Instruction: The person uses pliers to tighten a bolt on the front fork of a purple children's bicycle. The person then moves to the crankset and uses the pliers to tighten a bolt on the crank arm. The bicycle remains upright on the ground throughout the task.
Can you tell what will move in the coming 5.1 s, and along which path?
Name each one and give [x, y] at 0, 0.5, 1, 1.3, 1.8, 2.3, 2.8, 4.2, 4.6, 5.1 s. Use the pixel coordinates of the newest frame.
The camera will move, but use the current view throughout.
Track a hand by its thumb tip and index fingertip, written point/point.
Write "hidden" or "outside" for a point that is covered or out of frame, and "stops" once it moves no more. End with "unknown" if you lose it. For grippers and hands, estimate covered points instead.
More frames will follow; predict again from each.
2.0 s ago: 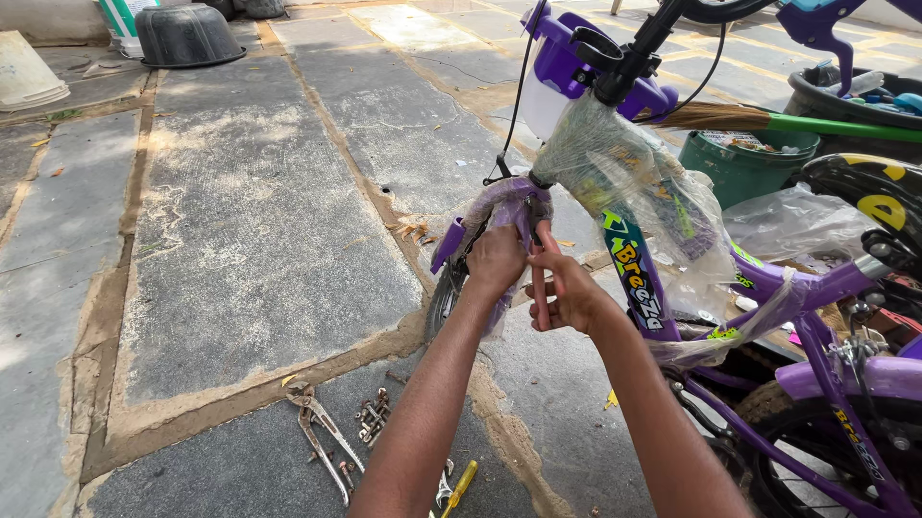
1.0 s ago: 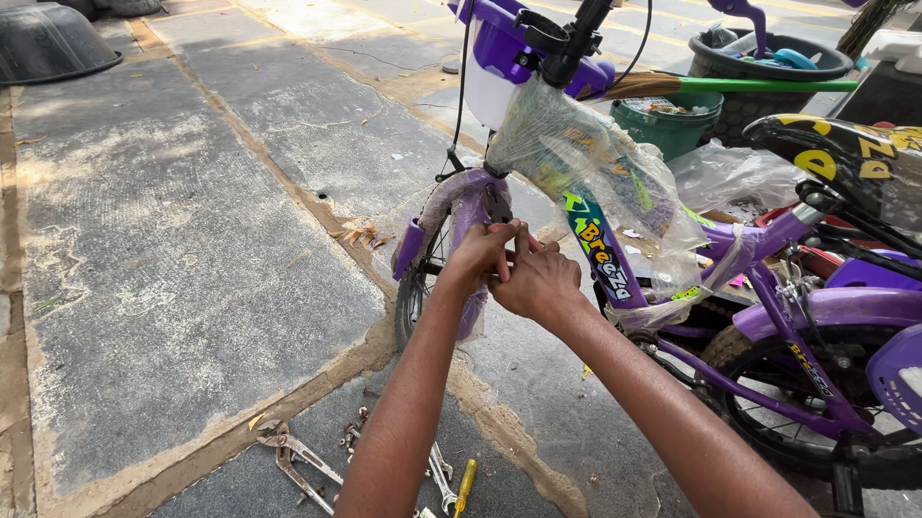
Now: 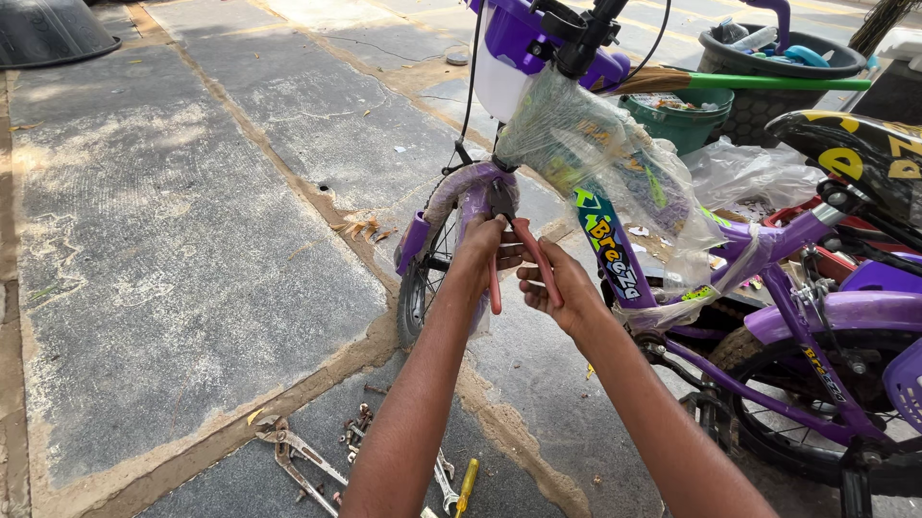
left hand: [499, 216]/[514, 219] [501, 219]/[514, 223] [539, 219]/[526, 233] [547, 228]/[494, 227] [537, 214]/[483, 209] [530, 212]/[492, 204] [533, 220]/[467, 198] [493, 211]/[480, 201] [493, 213]/[491, 208] [496, 215]/[490, 209]
right hand: [544, 236]/[520, 252] [557, 241]/[508, 236] [540, 237]/[499, 232] [537, 237]/[504, 242] [520, 236]/[505, 251] [518, 240]/[514, 270] [525, 233]/[504, 241] [498, 270]/[532, 220] [530, 258]/[531, 250] [533, 260]/[539, 250]

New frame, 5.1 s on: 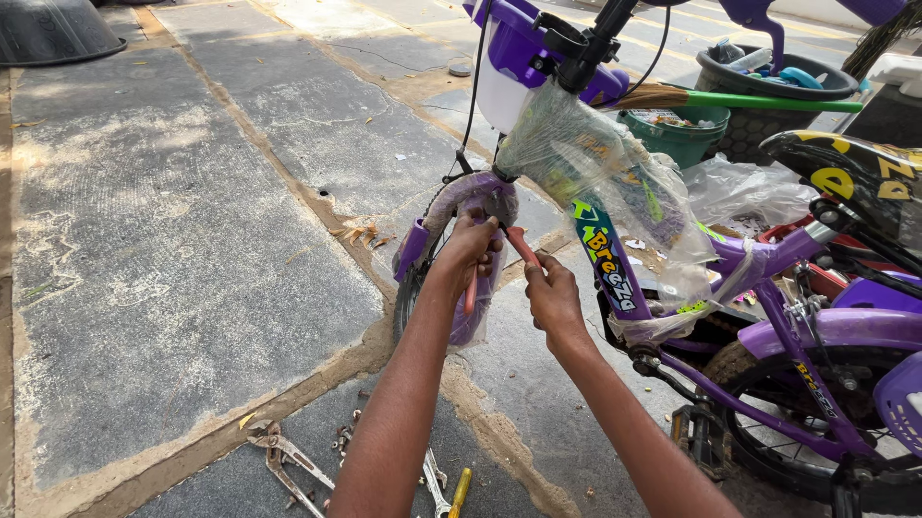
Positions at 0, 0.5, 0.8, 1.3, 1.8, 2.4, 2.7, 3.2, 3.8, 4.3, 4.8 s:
pink-handled pliers: [496, 248] [503, 248] [505, 248] [507, 250] [506, 251] [506, 251] [504, 246] [503, 248] [504, 250] [516, 252] [523, 243]
left hand: [495, 221]/[489, 215] [498, 221]/[488, 210] [498, 223]/[488, 212] [497, 224]/[486, 213] [497, 223]/[484, 209] [469, 218]/[463, 215] [488, 282]/[465, 194] [499, 252]/[460, 167] [488, 262]/[453, 172] [491, 265]/[449, 172] [488, 265]/[446, 172]
right hand: [530, 266]/[537, 256] [527, 268]/[524, 260] [518, 268]/[527, 257] [481, 318]/[520, 235] [474, 303]/[519, 232] [497, 293]/[530, 232] [494, 288]/[528, 229] [493, 293]/[520, 234] [493, 278]/[512, 243] [510, 278]/[520, 239] [559, 259]/[510, 240]

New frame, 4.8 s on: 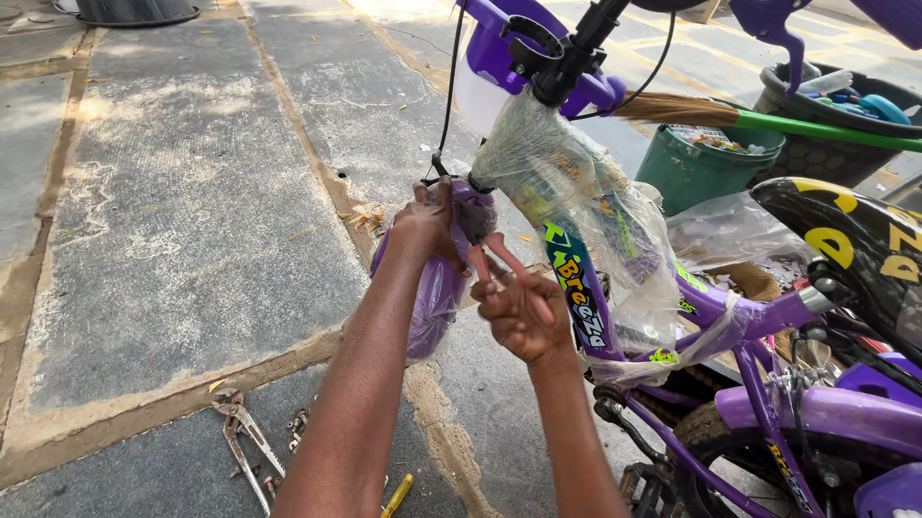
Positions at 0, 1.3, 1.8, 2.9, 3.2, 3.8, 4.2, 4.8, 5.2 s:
left hand: [465, 277]/[439, 176] [469, 283]/[468, 210] [466, 271]/[465, 210] [479, 264]/[462, 225] [473, 287]/[467, 221] [465, 298]/[463, 246] [466, 300]/[464, 241] [488, 313]/[465, 246] [478, 317]/[460, 247]
right hand: [527, 284]/[483, 256] [510, 301]/[486, 264] [519, 287]/[487, 259] [501, 279]/[499, 271] [508, 274]/[508, 269] [512, 271]/[500, 259] [514, 250]/[514, 251] [501, 247]/[505, 254] [511, 244]/[503, 248]

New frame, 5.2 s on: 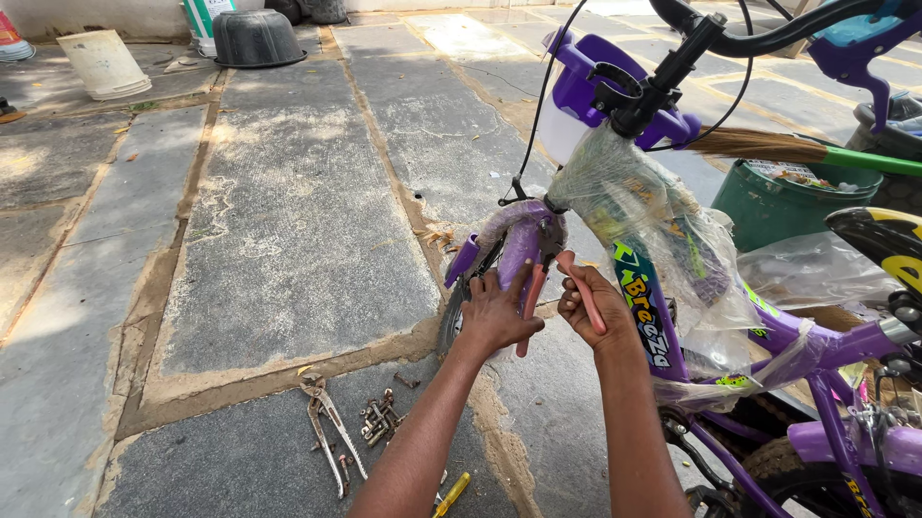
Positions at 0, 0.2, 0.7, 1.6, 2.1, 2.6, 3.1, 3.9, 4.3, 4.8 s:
left hand: [538, 328]/[525, 262] [541, 315]/[527, 259] [528, 304]/[506, 287] [520, 291]/[526, 294] [530, 259]/[539, 296] [556, 273]/[547, 299] [567, 291]/[521, 283] [567, 278]/[531, 286] [568, 291]/[521, 264] [563, 308]/[519, 257]
right hand: [574, 263]/[566, 267] [574, 262]/[568, 270] [579, 259]/[562, 265] [558, 263]/[551, 268] [551, 265]/[541, 275] [571, 265]/[543, 272] [570, 268]/[542, 267] [568, 265]/[543, 263] [571, 265]/[551, 256] [573, 269]/[553, 256]

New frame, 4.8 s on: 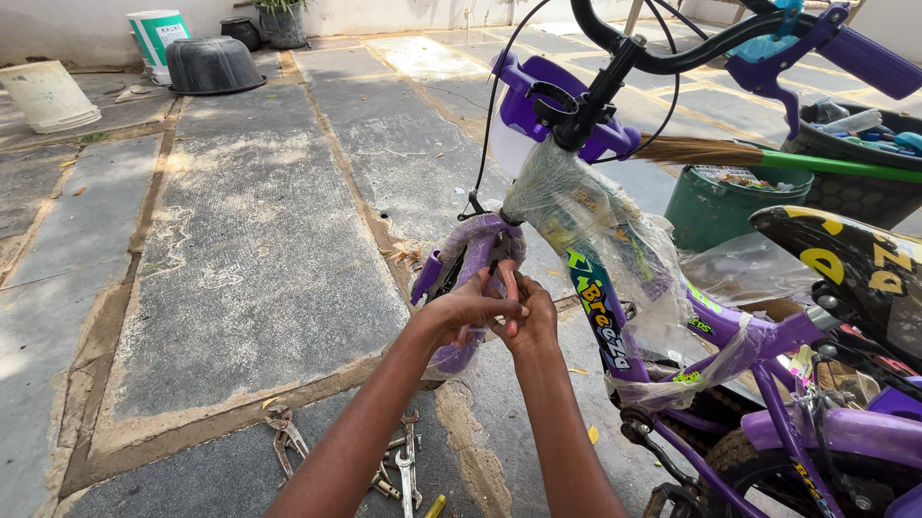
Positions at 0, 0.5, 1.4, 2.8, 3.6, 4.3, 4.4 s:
left hand: [516, 319]/[475, 271] [516, 320]/[462, 261] [533, 303]/[485, 267] [536, 302]/[485, 279] [528, 290]/[494, 289] stops
right hand: [527, 279]/[508, 268] [515, 273]/[498, 276] [596, 190]/[640, 153] [590, 239]/[634, 215] stops

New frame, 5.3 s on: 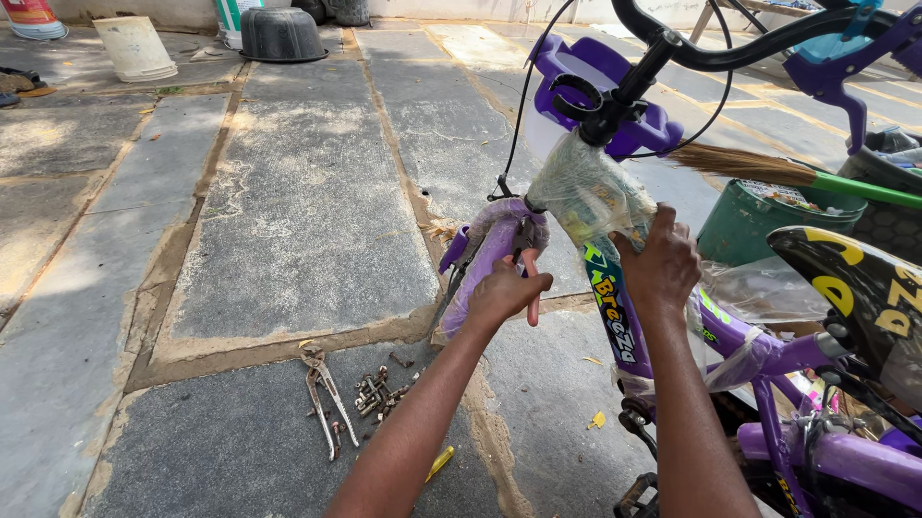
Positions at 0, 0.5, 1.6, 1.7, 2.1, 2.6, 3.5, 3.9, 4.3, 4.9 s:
pink-handled pliers: [524, 268] [524, 267] [517, 279] [515, 279] [517, 279] [520, 279] [503, 285] [512, 287] [517, 276] [523, 275]
left hand: [550, 285]/[501, 258] [546, 278]/[504, 261] [529, 301]/[519, 281] [522, 310]/[504, 267] [527, 301]/[513, 290] [533, 301]/[513, 287] [506, 292]/[516, 287] [520, 312]/[505, 300] [527, 301]/[513, 289] [541, 296]/[523, 292]

